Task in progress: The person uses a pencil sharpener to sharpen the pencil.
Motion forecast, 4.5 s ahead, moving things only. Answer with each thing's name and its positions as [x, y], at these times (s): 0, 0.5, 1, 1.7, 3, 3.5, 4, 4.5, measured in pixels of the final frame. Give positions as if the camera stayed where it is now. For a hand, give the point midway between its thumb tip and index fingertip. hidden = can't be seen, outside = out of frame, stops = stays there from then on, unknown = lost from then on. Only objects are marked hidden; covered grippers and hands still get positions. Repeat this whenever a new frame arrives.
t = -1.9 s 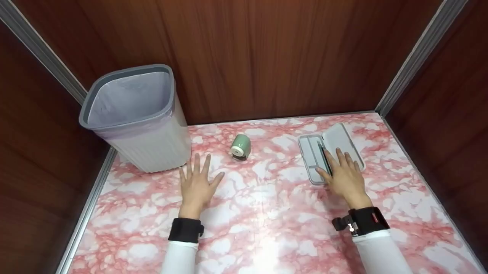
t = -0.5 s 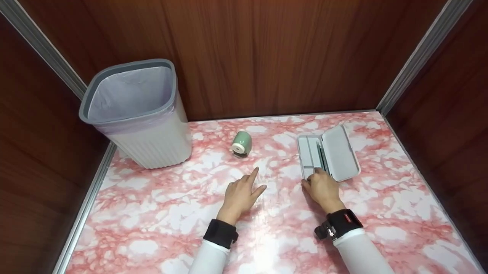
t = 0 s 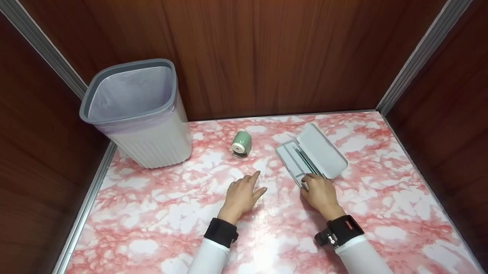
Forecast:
light gray hinged pencil case: [311, 157] [296, 164] [286, 170] [267, 176] [221, 180] stops
teal striped pencil: [305, 162] [294, 170] [287, 176] [271, 180] [224, 185] stops
left hand: [266, 177] [273, 181] [277, 187] [261, 195] [216, 199] [216, 199] [216, 198] [222, 187]
right hand: [306, 182] [305, 188] [306, 191] [300, 190] [290, 187] [270, 161] [252, 143] [240, 140]

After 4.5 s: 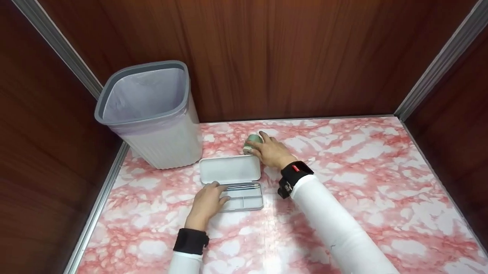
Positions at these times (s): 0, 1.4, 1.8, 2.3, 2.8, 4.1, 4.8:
green hand-crank pencil sharpener: [254, 145] [261, 150] [269, 154] [281, 163] [291, 174] [305, 187] [306, 187]
teal striped pencil: [236, 188] [237, 191] [237, 190] [237, 188] [240, 188] [261, 194] [267, 192]
left hand: [232, 191] [231, 190] [232, 188] [231, 185] [237, 187] [261, 192] [267, 190]
right hand: [252, 143] [258, 148] [266, 149] [279, 158] [288, 171] [306, 185] [306, 185]

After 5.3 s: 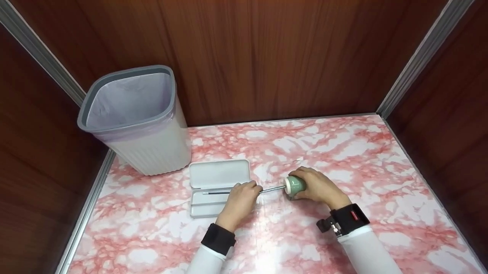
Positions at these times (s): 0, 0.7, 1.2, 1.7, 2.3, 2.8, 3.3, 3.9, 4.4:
green hand-crank pencil sharpener: [295, 186] [294, 187] [295, 187] [294, 186] [294, 187] [294, 187] [287, 190] [278, 191] [278, 190]
teal striped pencil: [265, 191] [269, 188] [269, 188] [274, 187] [277, 187] [276, 186] [270, 189] [238, 191] [256, 190]
left hand: [263, 190] [265, 188] [267, 188] [271, 186] [274, 184] [273, 185] [267, 189] [268, 189] [258, 189]
right hand: [295, 185] [295, 185] [295, 185] [294, 185] [294, 185] [294, 185] [287, 189] [278, 189] [277, 189]

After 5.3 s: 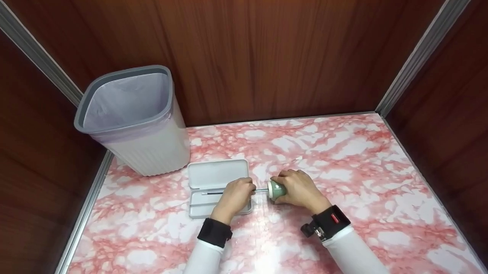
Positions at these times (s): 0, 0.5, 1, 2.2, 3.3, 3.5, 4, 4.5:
teal striped pencil: [255, 190] [255, 190] [232, 190] [247, 189] stops
left hand: [258, 189] [258, 189] [274, 183] [286, 182] [288, 185] stops
right hand: [277, 188] [280, 186] [297, 175] [298, 173] [297, 172] [297, 173] [296, 173] [295, 179]

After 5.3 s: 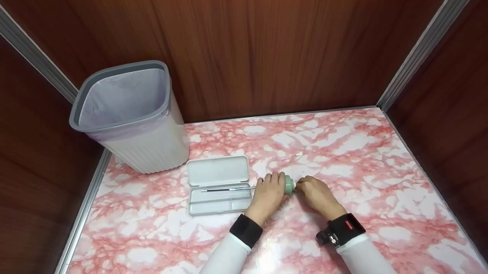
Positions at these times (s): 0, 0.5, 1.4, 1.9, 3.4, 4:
right hand: [301, 187] [303, 192] [304, 196] [303, 193] [304, 177] [301, 170]

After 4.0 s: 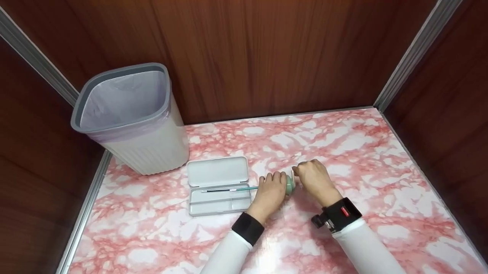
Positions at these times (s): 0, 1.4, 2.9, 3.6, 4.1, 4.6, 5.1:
right hand: [300, 169] [303, 187] [305, 187] [301, 178] [299, 173] [300, 181] [301, 187]

